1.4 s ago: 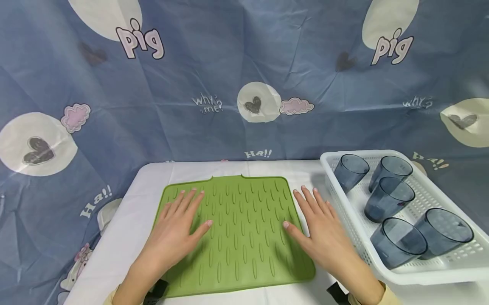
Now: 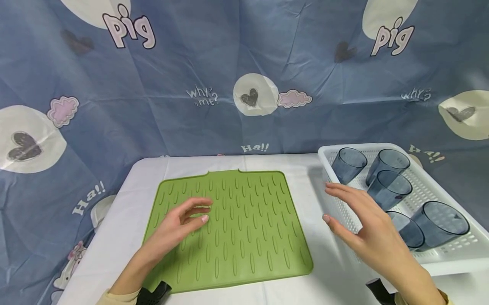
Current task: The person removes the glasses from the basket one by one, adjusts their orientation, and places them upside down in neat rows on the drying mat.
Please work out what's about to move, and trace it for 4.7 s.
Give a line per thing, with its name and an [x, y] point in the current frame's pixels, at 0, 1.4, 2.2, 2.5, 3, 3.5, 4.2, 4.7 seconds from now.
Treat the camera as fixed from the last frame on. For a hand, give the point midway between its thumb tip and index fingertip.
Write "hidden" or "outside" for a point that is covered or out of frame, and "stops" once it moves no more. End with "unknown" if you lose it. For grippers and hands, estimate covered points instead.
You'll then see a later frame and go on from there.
blue translucent drinking glass: [402, 232] [402, 232] [392, 233] [391, 231] [397, 220] [407, 208] [378, 197] [345, 193]
right hand: [321, 204] [381, 222] [382, 227] [382, 223] [393, 210] [416, 196] [402, 192] [370, 191]

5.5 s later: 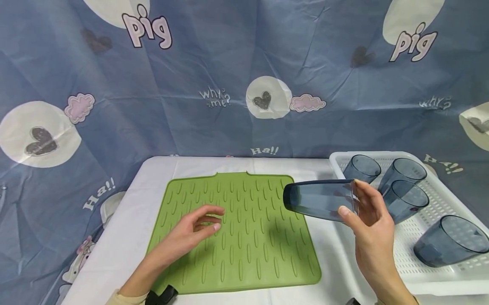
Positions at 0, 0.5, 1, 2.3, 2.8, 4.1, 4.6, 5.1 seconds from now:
blue translucent drinking glass: [321, 200] [307, 200] [288, 210] [260, 230] [259, 228] [232, 217] [221, 209] [206, 202]
left hand: [217, 219] [219, 214] [227, 216] [241, 230] [237, 228] [212, 209] [201, 202] [188, 195]
right hand: [343, 196] [328, 193] [307, 202] [280, 222] [287, 215] [312, 199] stops

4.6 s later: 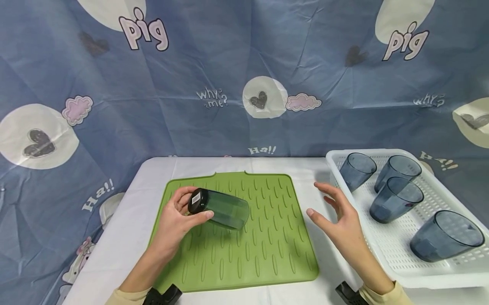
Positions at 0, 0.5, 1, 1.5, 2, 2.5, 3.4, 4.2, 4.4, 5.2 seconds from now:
blue translucent drinking glass: [219, 208] [204, 201] [192, 200] [184, 196] [184, 187] [185, 187] [185, 186] [186, 187] [188, 187] [190, 186]
left hand: [199, 201] [186, 194] [179, 190] [173, 182] [176, 173] [176, 174] [175, 173] [167, 181] [169, 181] [181, 183]

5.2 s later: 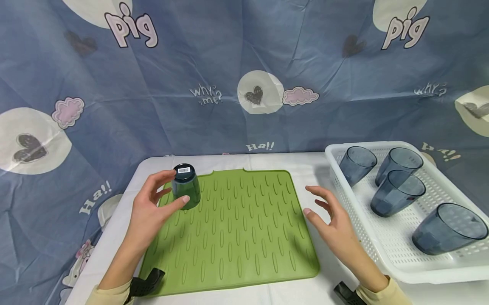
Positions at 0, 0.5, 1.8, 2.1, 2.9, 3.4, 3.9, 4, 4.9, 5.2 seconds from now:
left hand: [176, 184] [198, 196] [229, 221] [229, 221] [230, 222] [231, 227] stops
right hand: [302, 199] [303, 198] [313, 205] [335, 207] [419, 199] [451, 200] [446, 209] [446, 210] stops

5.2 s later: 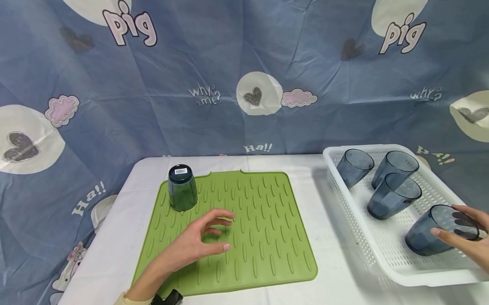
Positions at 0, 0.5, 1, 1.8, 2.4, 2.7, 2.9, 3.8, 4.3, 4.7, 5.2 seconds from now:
blue translucent drinking glass: [441, 230] [441, 230] [440, 227] [439, 217] [434, 207] [431, 202] [421, 199] [372, 185] [341, 185] [329, 186] [303, 195]
left hand: [227, 230] [227, 229] [225, 229] [224, 228] [223, 228] [223, 228] [223, 228] [222, 228] [221, 226] [219, 223] [221, 218]
right hand: [443, 215] [445, 217] [447, 214] [440, 203] unknown

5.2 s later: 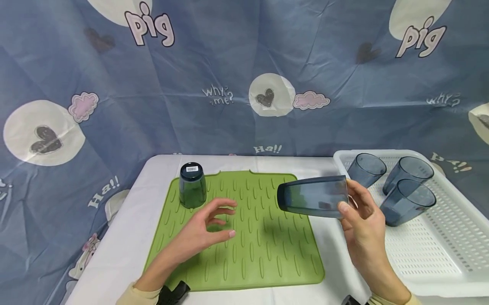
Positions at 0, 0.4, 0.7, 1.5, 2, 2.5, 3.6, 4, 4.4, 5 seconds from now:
blue translucent drinking glass: [314, 197] [297, 207] [287, 213] [267, 228] [266, 228] [265, 224] [255, 218] [248, 212] [241, 207] [232, 203]
left hand: [230, 216] [234, 217] [238, 220] [247, 228] [246, 229] [243, 225] [232, 214] [224, 208] [219, 205] [214, 200]
right hand: [337, 192] [320, 200] [309, 206] [289, 221] [287, 221] [285, 220] [285, 218] [289, 217] [292, 215] [302, 208]

